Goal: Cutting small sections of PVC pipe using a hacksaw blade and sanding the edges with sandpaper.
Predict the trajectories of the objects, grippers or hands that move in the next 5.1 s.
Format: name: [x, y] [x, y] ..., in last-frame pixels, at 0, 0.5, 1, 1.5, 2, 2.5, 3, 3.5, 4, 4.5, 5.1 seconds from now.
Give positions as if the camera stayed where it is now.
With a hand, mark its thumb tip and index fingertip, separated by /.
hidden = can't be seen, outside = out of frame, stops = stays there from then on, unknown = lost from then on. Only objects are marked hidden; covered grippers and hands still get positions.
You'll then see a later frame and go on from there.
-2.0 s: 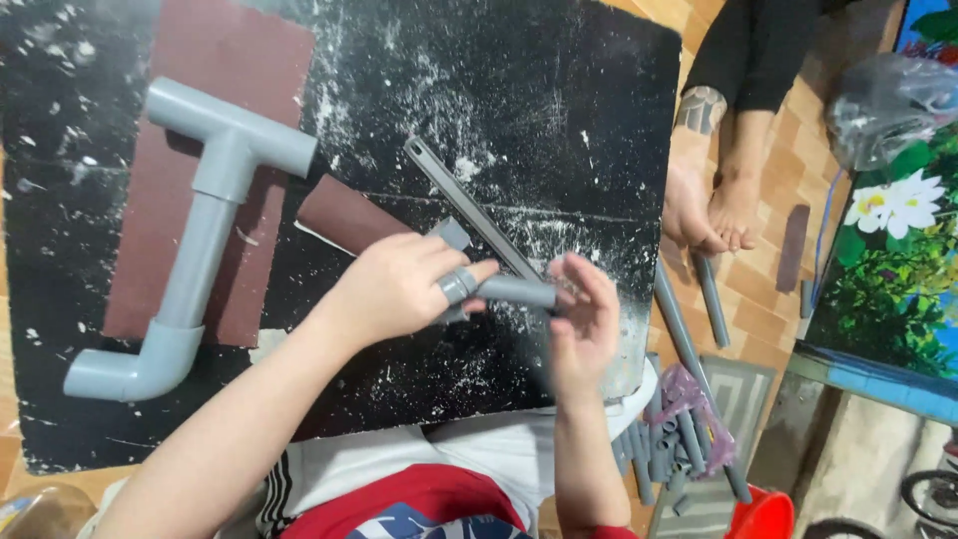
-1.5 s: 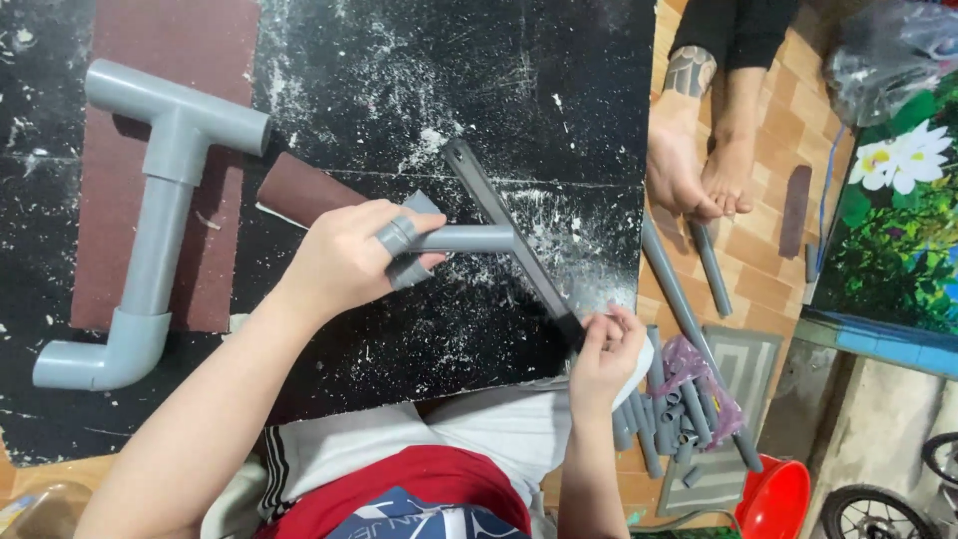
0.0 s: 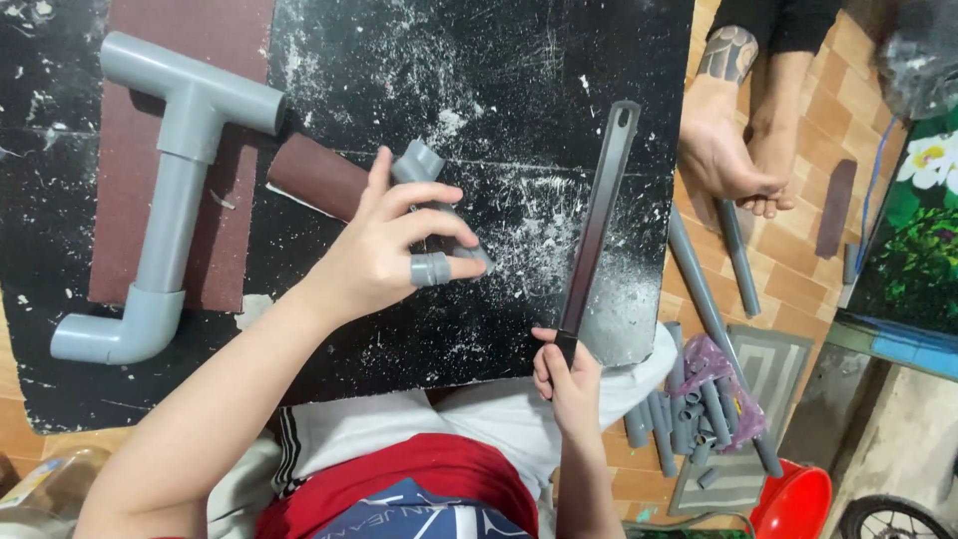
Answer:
hacksaw blade: [594, 228] [586, 226] [566, 230] [514, 265] [487, 270] [488, 247] [486, 243] [478, 221] [478, 214] [477, 193] [483, 234]
left hand: [468, 247]/[480, 259] [453, 237]/[484, 233] [455, 230]/[457, 229] [447, 241]/[451, 236] [433, 243]/[451, 230] [441, 241]/[450, 231] [438, 247]/[454, 230] [444, 240]/[464, 227] [449, 238]/[462, 226] [449, 242]/[463, 231] [448, 233]/[461, 223]
right hand: [553, 343]/[537, 331] [550, 342]/[535, 330] [540, 350]/[523, 335] [524, 381]/[533, 351] [509, 380]/[520, 362] [512, 370]/[522, 354] [503, 361]/[515, 341] [498, 320]/[499, 318] [501, 316]/[504, 323] [494, 317]/[500, 303] [495, 333]/[503, 317]

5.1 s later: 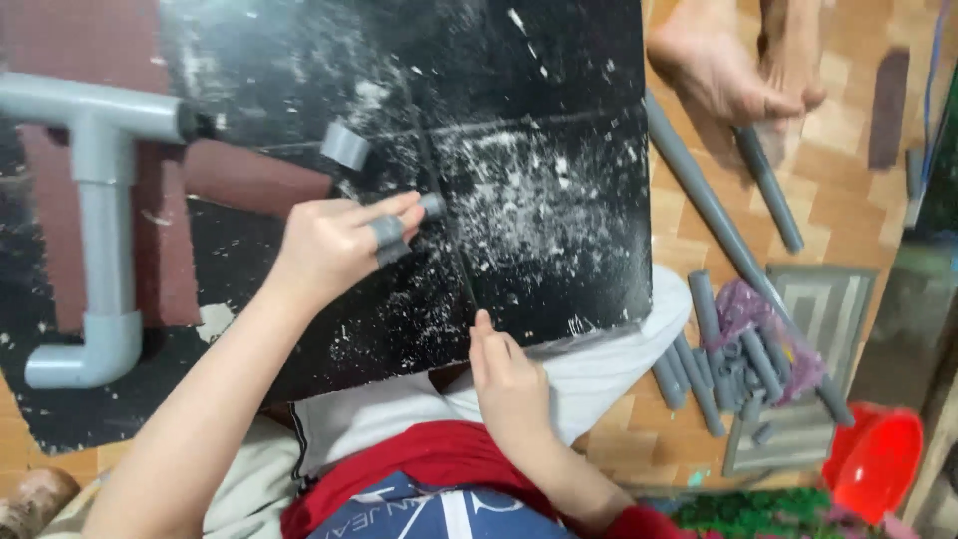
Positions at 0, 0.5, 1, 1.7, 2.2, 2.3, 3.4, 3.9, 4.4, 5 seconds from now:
hacksaw blade: [446, 213] [458, 199] [447, 141] [436, 148] [441, 165] [444, 184] [423, 151] [439, 174] [423, 131] [445, 165]
left hand: [403, 217]/[415, 204] [414, 216]/[422, 207] [428, 227]/[426, 219] [416, 215]/[426, 208] [431, 218]/[431, 207] [430, 219]/[430, 208] [428, 217]/[427, 208] [432, 216]/[435, 206] stops
right hand: [472, 316]/[476, 298] [487, 319]/[493, 303] [476, 270]/[486, 253] [468, 272]/[473, 249] [477, 283]/[476, 262] [479, 288]/[477, 267] [465, 267]/[460, 243] [480, 286]/[475, 272] [466, 260]/[464, 237] [481, 279]/[480, 260]

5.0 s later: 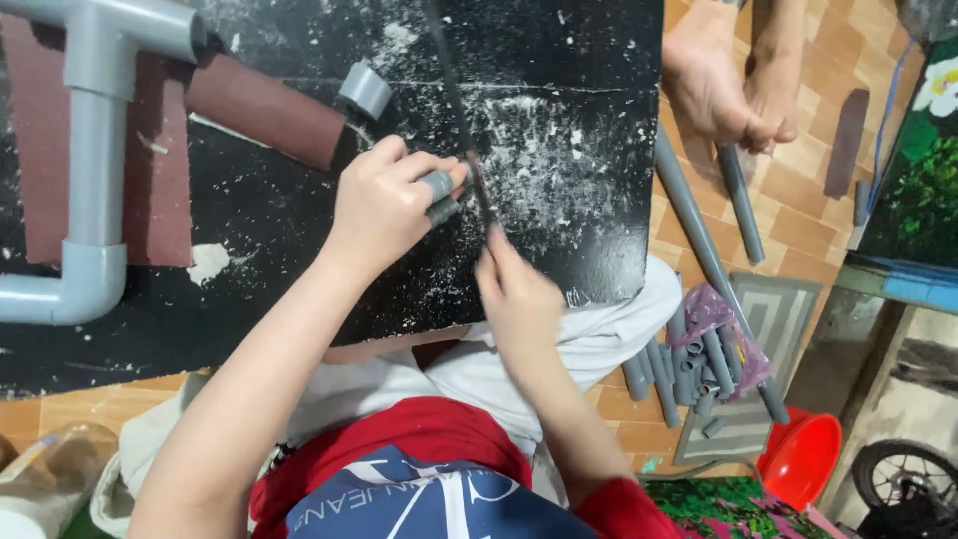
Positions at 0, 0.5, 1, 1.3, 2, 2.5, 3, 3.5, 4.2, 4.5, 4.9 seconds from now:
hacksaw blade: [464, 132] [455, 112] [471, 175] [470, 163] [466, 151] [459, 123] [468, 148] [451, 103] [450, 114] [449, 117] [444, 109]
left hand: [455, 177]/[451, 172] [454, 176]/[452, 167] [448, 171]/[443, 167] [451, 170]/[448, 163] [450, 168]/[443, 164] [438, 169]/[446, 155] [447, 166]/[447, 160] [437, 173]/[446, 164] stops
right hand: [490, 249]/[491, 230] [486, 242]/[485, 220] [498, 281]/[495, 262] [501, 280]/[499, 264] [500, 269]/[498, 254] [493, 240]/[493, 224] [496, 269]/[495, 253] [483, 219]/[484, 190] [481, 229]/[482, 202] stops

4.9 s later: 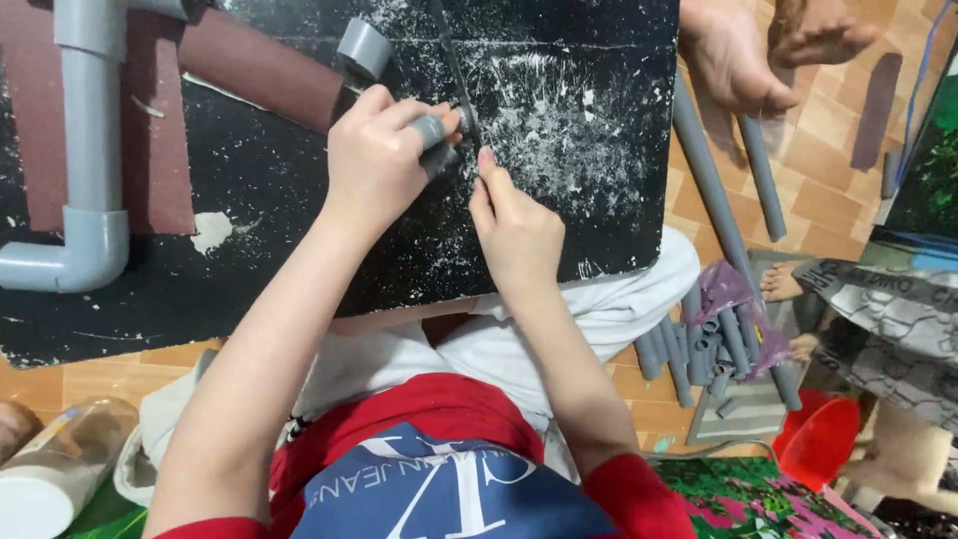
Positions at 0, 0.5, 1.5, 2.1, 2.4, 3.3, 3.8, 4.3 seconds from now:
hacksaw blade: [455, 63] [470, 76] [464, 138] [458, 147] [454, 121] [442, 83] [453, 146] [451, 101]
short thin gray PVC pipe: [419, 133] [419, 150] [410, 141] [399, 134] [406, 129] stops
left hand: [444, 124]/[451, 111] [453, 152]/[456, 142] [445, 142]/[448, 133] [427, 132]/[437, 117] [432, 131]/[439, 117] [430, 125]/[437, 117] [429, 125]/[438, 111] [424, 130]/[433, 106]
right hand: [492, 192]/[495, 162] [485, 202]/[482, 173] [484, 259]/[486, 231] [487, 259]/[485, 232] [493, 248]/[488, 222] [479, 208]/[482, 191] [491, 261]/[492, 238] [483, 232]/[481, 210]

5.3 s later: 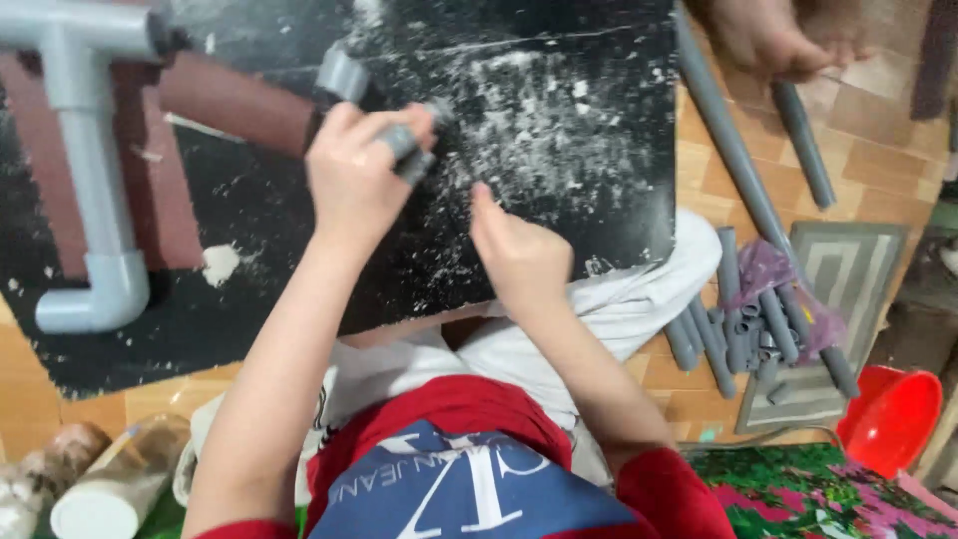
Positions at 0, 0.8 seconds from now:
hacksaw blade: [448, 97] [459, 168]
right hand: [489, 225]/[484, 202] [504, 275]/[504, 255]

